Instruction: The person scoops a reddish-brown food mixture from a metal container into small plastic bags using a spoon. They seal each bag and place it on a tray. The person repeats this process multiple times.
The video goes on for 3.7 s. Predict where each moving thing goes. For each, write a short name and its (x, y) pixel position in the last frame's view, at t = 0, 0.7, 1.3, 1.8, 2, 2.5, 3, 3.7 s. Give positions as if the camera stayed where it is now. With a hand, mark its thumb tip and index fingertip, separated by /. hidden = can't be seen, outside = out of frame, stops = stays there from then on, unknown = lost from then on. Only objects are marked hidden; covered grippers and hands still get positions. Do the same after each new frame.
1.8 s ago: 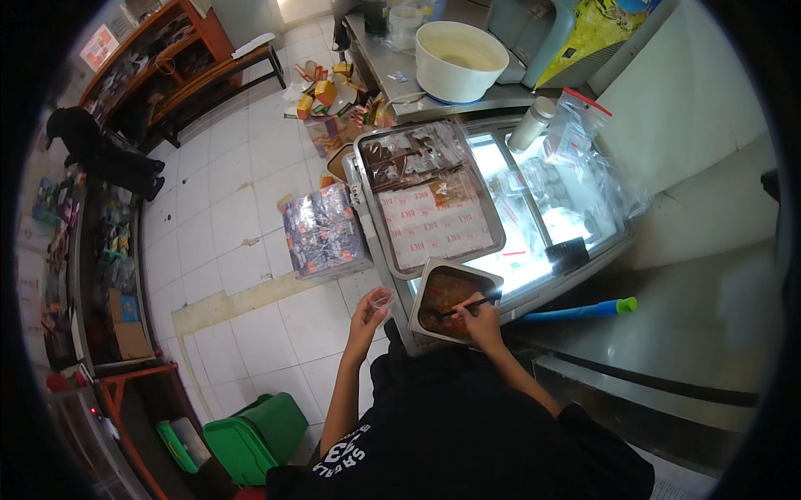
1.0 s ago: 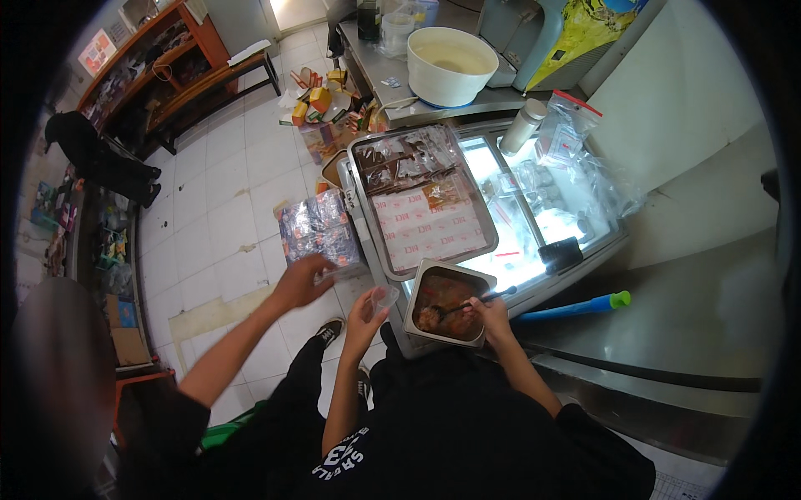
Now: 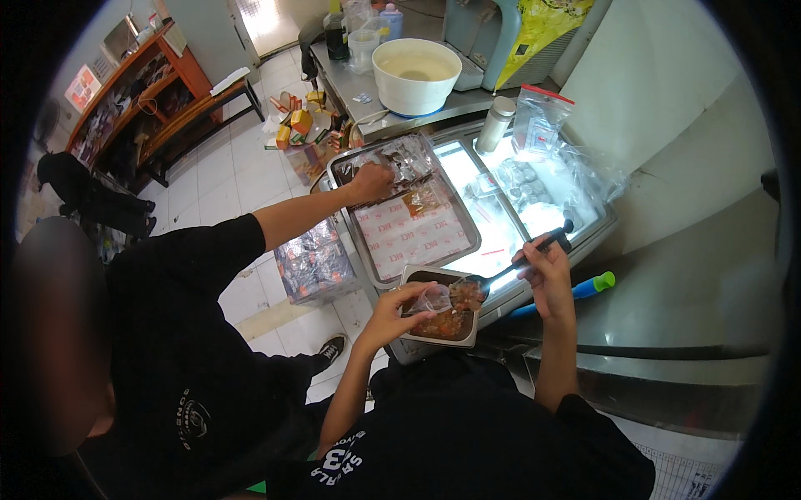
black long-handled spoon: (513, 265) (495, 302) (506, 314) (508, 279) (527, 271) (443, 278) (421, 291) (421, 291)
small clear plastic bag: (429, 301) (434, 293) (430, 284) (428, 279) (428, 276) (412, 282) (378, 308) (336, 361)
left hand: (433, 316)/(434, 285) (435, 307)/(438, 276) (432, 296)/(434, 263) (431, 293)/(432, 261) (428, 294)/(425, 260) (421, 294)/(394, 267) (346, 309)/(334, 289) (336, 365)/(322, 373)
right hand: (528, 247)/(532, 247) (485, 308)/(491, 306) (489, 315)/(497, 314) (517, 277)/(530, 273) (544, 267)/(550, 268) (441, 296)/(440, 286) (389, 297)/(376, 298) (345, 357)/(340, 354)

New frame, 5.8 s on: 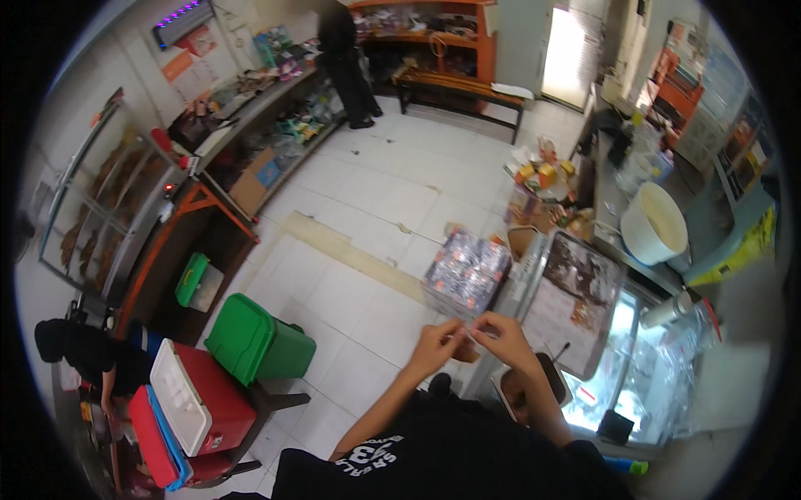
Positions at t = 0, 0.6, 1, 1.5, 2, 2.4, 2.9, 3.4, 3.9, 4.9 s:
small clear plastic bag: (467, 343) (489, 332) (515, 332) (516, 338) hidden hidden hidden hidden hidden (580, 317)
left hand: (463, 329)/(464, 333) (480, 320)/(479, 319) (496, 318)/(497, 318) (499, 347)/(502, 332) (522, 434)/(622, 370) outside/(668, 430) (594, 499)/(665, 429) (587, 482)/(641, 421) (421, 403)/(414, 404) (407, 414)/(403, 416)
right hand: (473, 331)/(474, 329) (498, 329)/(503, 331) (529, 333)/(534, 330) (535, 334)/(537, 334) (590, 307)/(587, 310) (589, 308)/(587, 310) (584, 302)/(581, 302) (590, 289)/(588, 287) (600, 281)/(597, 277) (616, 300)/(612, 304)

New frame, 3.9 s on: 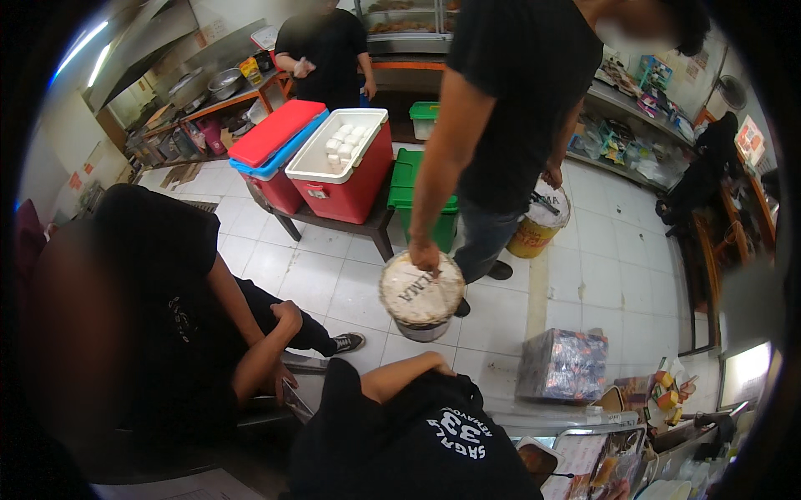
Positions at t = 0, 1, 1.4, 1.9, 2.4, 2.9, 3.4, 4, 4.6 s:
small clear plastic bag: hidden (603, 481) outside (584, 481) (570, 496) (585, 483) (578, 490) stops
left hand: (468, 381)/(458, 374) (437, 369)/(431, 366) (453, 335)/(449, 330) (544, 337)/(544, 338) (585, 335)/(576, 343) (574, 327)/(566, 340) (575, 339)/(566, 349) (568, 357)/(559, 366) (585, 492)/(582, 496)
right hand: (626, 483)/(625, 480) outside outside (563, 480)/(560, 482) (559, 497)/(555, 499) (570, 489)/(571, 490) outside outside outside

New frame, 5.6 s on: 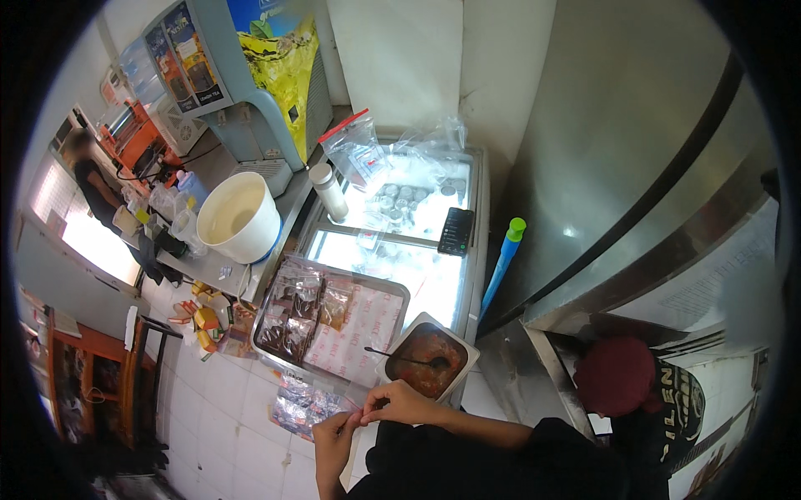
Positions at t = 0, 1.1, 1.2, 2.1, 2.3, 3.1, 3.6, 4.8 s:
small clear plastic bag: (355, 407) (368, 435) (358, 430) (358, 483) (385, 499) (514, 446) (526, 416) (601, 406)
left hand: (358, 415)/(357, 414) (368, 439)/(361, 442) (352, 445)/(346, 446) (352, 481)/(352, 475) (382, 492)/(384, 491) (509, 454)/(509, 433) (523, 424)/(518, 401) (590, 405)/(588, 404)
right hand: (366, 419)/(369, 412) (377, 436)/(380, 433) (374, 435)/(377, 432) (369, 484)/(370, 479) (393, 497)/outside (533, 439)/(529, 424) (526, 429)/(533, 410) (641, 461)/(673, 440)

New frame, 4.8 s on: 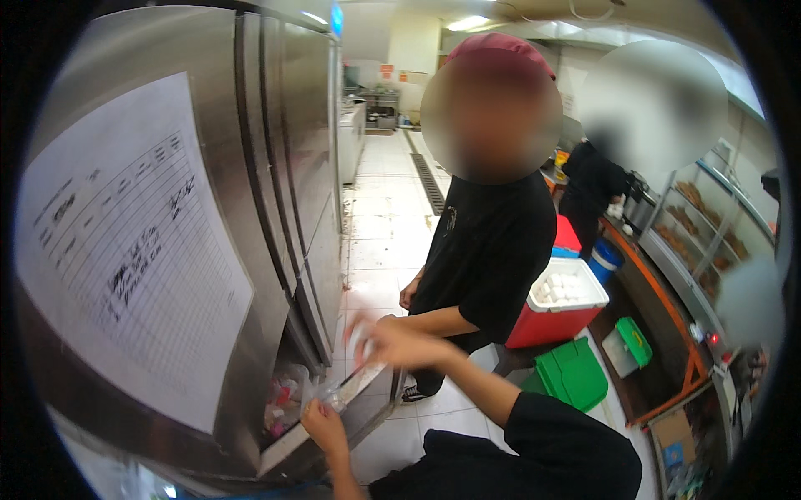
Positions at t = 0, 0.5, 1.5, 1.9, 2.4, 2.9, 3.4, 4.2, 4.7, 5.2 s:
small clear plastic bag: (325, 396) (470, 352) outside outside outside outside outside outside hidden outside
left hand: (325, 409)/(323, 414) (446, 350)/(441, 360) outside outside outside outside outside unknown
right hand: (368, 368)/(352, 321) (497, 369)/(497, 322) outside outside outside outside (703, 436)/(725, 404) outside outside outside

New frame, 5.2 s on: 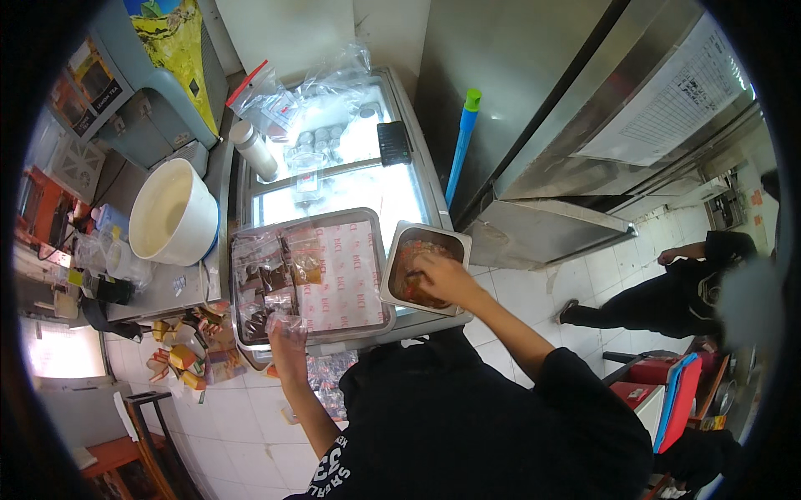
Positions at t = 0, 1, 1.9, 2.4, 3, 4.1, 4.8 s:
black long-handled spoon: (414, 275) (447, 289) (469, 285) (461, 285) (464, 288) (502, 236) (490, 226)
small clear plastic bag: (288, 327) (305, 314) (328, 299) (334, 307) (349, 299) (414, 263) (433, 260)
left hand: (277, 325)/(275, 315) (290, 307)/(293, 296) (342, 304)/(327, 285) (345, 310)/(331, 293) (362, 309)/(348, 288) (424, 279)/(413, 252) (442, 275)/(438, 252)
right hand: (423, 280)/(421, 271) (443, 296)/(451, 292) (483, 275)/(482, 279) (453, 284)/(458, 287) (477, 282)/(477, 288) (533, 221)/(535, 226) (488, 224)/(496, 225)

